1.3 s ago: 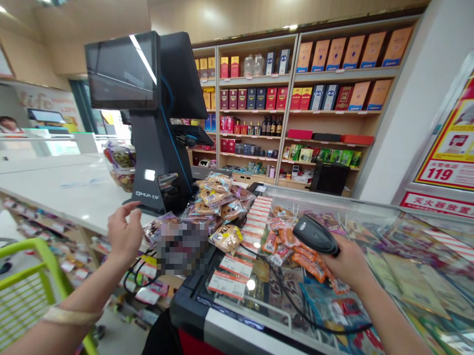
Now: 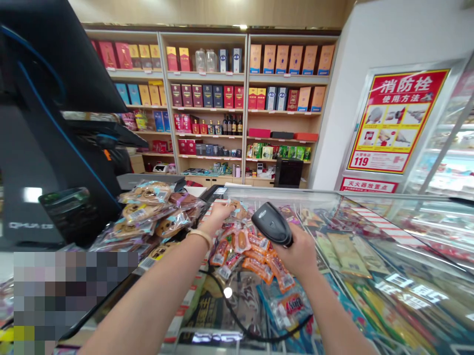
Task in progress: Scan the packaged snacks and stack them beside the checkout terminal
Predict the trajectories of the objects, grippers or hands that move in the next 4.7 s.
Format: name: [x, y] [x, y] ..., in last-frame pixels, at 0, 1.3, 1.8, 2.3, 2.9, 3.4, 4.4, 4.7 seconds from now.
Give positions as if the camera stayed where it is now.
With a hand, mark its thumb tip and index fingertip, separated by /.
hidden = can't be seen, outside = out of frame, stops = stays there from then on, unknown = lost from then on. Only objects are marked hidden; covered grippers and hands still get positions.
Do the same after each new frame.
black barcode scanner: [273, 224] [260, 240] [261, 240] [263, 238] [263, 236] [264, 239] [250, 248] [255, 244]
clear and blue snack packet: [236, 210] [179, 222] [49, 258] stops
small orange sausage packet: hidden hidden hidden hidden [221, 242] [217, 249] [203, 231] [190, 224]
left hand: [238, 207]/[232, 208] [170, 220]/[168, 211] [60, 238]/[54, 243] [27, 232]/[36, 229] [230, 244]/[227, 238] [228, 259]/[225, 258] [212, 220]/[215, 226] [204, 222]/[210, 219]
right hand: [275, 237]/[276, 235] [264, 251]/[259, 242] [265, 251]/[261, 241] [264, 250]/[262, 240] [264, 249]/[262, 236] [265, 251]/[264, 247] [250, 263]/[251, 251] [252, 259]/[255, 246]

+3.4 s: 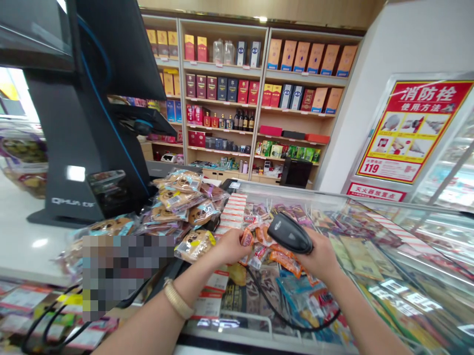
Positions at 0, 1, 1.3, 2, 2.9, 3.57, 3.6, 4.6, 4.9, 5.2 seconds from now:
black barcode scanner: [290, 233] [277, 240] [282, 237] [289, 230] [294, 227] [277, 239] [277, 239] [286, 231] stops
small orange sausage packet: [247, 238] [242, 219] [227, 212] hidden [215, 234] stops
small orange sausage packet: [258, 257] [258, 257] [258, 257] [258, 257] [257, 231] [241, 218] [241, 218] [211, 219] [213, 223] [214, 226]
left hand: [253, 248]/[249, 248] [243, 211]/[242, 217] [233, 212]/[236, 210] [227, 231]/[231, 227] [263, 243]/[257, 228] [244, 216]/[232, 210] [244, 217]/[232, 209] [227, 233]/[234, 232] [234, 232]/[230, 234] [251, 241]/[259, 225]
right hand: [292, 244]/[290, 240] [278, 254]/[277, 243] [281, 250]/[281, 238] [291, 241]/[291, 237] [295, 239]/[294, 232] [278, 254]/[277, 238] [278, 253]/[277, 239] [289, 243]/[286, 235] stops

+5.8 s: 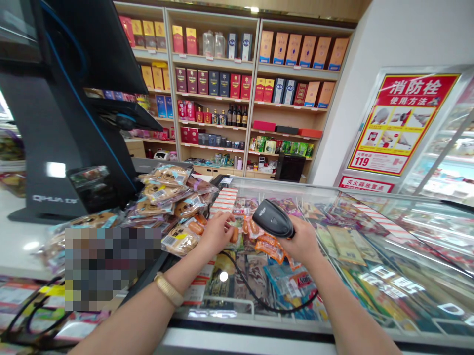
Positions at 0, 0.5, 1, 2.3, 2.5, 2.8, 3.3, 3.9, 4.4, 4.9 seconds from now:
black barcode scanner: [273, 219] [272, 220] [265, 229] [271, 224] [272, 221] [272, 219] [273, 217] [284, 209] [299, 217] [289, 229]
small orange sausage packet: [233, 233] [232, 230] [222, 211] [198, 205] [193, 216] [185, 234] stops
small orange sausage packet: hidden hidden hidden hidden hidden [240, 211] [240, 211] [240, 205] [249, 210] [252, 218]
left hand: [233, 228]/[237, 225] [230, 235]/[235, 232] [224, 208]/[221, 205] [193, 210]/[197, 205] [206, 212]/[211, 206] [235, 218]/[241, 207] [233, 216]/[235, 217] [233, 205]/[236, 204] [250, 215]/[245, 205] [250, 220]/[251, 216]
right hand: [276, 230]/[274, 220] [275, 230]/[274, 223] [265, 242]/[265, 231] [275, 236]/[270, 225] [274, 233]/[272, 225] [276, 231]/[273, 223] [277, 230]/[273, 220] [286, 221]/[284, 217] [301, 228]/[300, 226] [294, 238]/[290, 231]

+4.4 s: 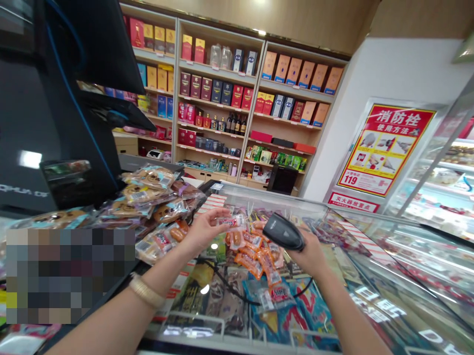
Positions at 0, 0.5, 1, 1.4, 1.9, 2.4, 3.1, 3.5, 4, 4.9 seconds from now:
black barcode scanner: [283, 232] [272, 243] stops
small orange sausage packet: [233, 221] [234, 229] [212, 215] [206, 221] [197, 228] [197, 228] [197, 228] [197, 228] hidden hidden
small orange sausage packet: hidden hidden [237, 237] [237, 237] [237, 239] [236, 233] [226, 223] [231, 229] [215, 227] [189, 225]
left hand: [233, 225]/[230, 214] [233, 231]/[235, 227] [214, 219]/[214, 218] [195, 224]/[198, 226] [233, 248]/[242, 231] [237, 236]/[243, 232] [236, 229]/[232, 222] [238, 233]/[237, 229] [212, 222]/[220, 212] [226, 243]/[234, 237]
right hand: [284, 243]/[283, 240] [275, 253]/[272, 245] [278, 254]/[276, 247] [277, 255]/[276, 249] [276, 255]/[277, 251] [274, 255]/[273, 247] [269, 257]/[273, 252] [268, 258]/[267, 249] [270, 258]/[273, 252] [273, 255]/[273, 248]

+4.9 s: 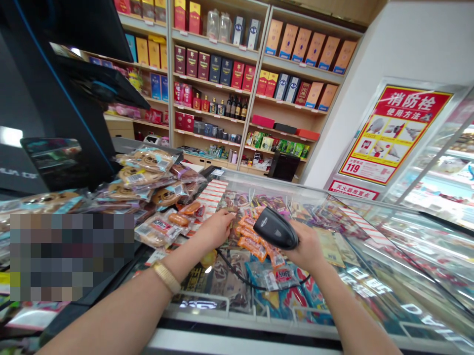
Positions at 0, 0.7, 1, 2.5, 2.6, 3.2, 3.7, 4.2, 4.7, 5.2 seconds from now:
black barcode scanner: [276, 229] [271, 234] [268, 236] [284, 222] [284, 221] [287, 220] [285, 222] [279, 229] [279, 227] [290, 219]
small orange sausage packet: [231, 216] [223, 205] [224, 207] [199, 205] [199, 205] [199, 205] [199, 205] [199, 205] [199, 205] hidden
small orange sausage packet: [270, 280] [270, 280] [270, 280] [270, 280] [271, 279] [261, 249] [233, 207] [247, 211] [247, 210] [224, 210]
left hand: [228, 227]/[237, 222] [233, 202]/[231, 206] [235, 206]/[233, 208] [267, 276]/[276, 259] [273, 299]/[288, 273] [263, 257]/[271, 252] [231, 206]/[233, 204] [243, 214]/[243, 206] [244, 213]/[243, 205] [206, 202]/[210, 200]
right hand: [277, 239]/[277, 233] [273, 245]/[275, 240] [273, 247]/[273, 241] [285, 231]/[287, 232] [286, 231]/[288, 232] [286, 230]/[289, 228] [285, 233]/[287, 231] [277, 241]/[276, 228] [280, 239]/[276, 225] [289, 230]/[291, 232]

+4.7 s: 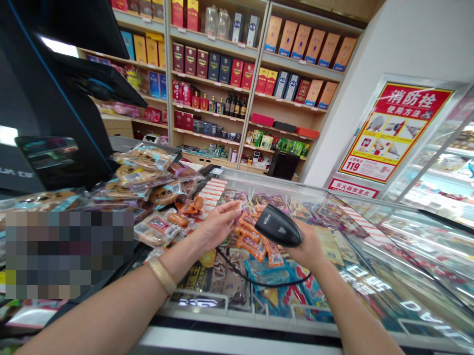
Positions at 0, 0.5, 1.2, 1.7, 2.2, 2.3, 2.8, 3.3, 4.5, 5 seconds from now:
black barcode scanner: [278, 226] [288, 217] [286, 219] [286, 218] [274, 229] [274, 229] [280, 223] [281, 223] [273, 230] [277, 227]
small orange sausage packet: [245, 208] [222, 209] [194, 210] stops
small orange sausage packet: [253, 248] [253, 248] [252, 249] [243, 223] [237, 210] [238, 211] [221, 209] [204, 208] stops
small orange sausage packet: hidden hidden hidden hidden [239, 235] [239, 235] [239, 235] [241, 236] [238, 214] [219, 199]
left hand: [242, 212]/[241, 204] [204, 201]/[208, 199] [244, 252]/[252, 247] [237, 226]/[246, 219] [227, 218]/[237, 211] [227, 218]/[237, 211] [205, 203]/[206, 204] [233, 234]/[242, 229] [236, 220]/[240, 214] [222, 203]/[223, 200]
right hand: [278, 237]/[275, 223] [287, 228]/[290, 230] [285, 229]/[287, 229] [286, 230]/[287, 229] [276, 240]/[275, 234] [276, 240]/[274, 233] [282, 233]/[279, 227] [282, 233]/[283, 232] [277, 240]/[277, 237] [281, 237]/[276, 228]

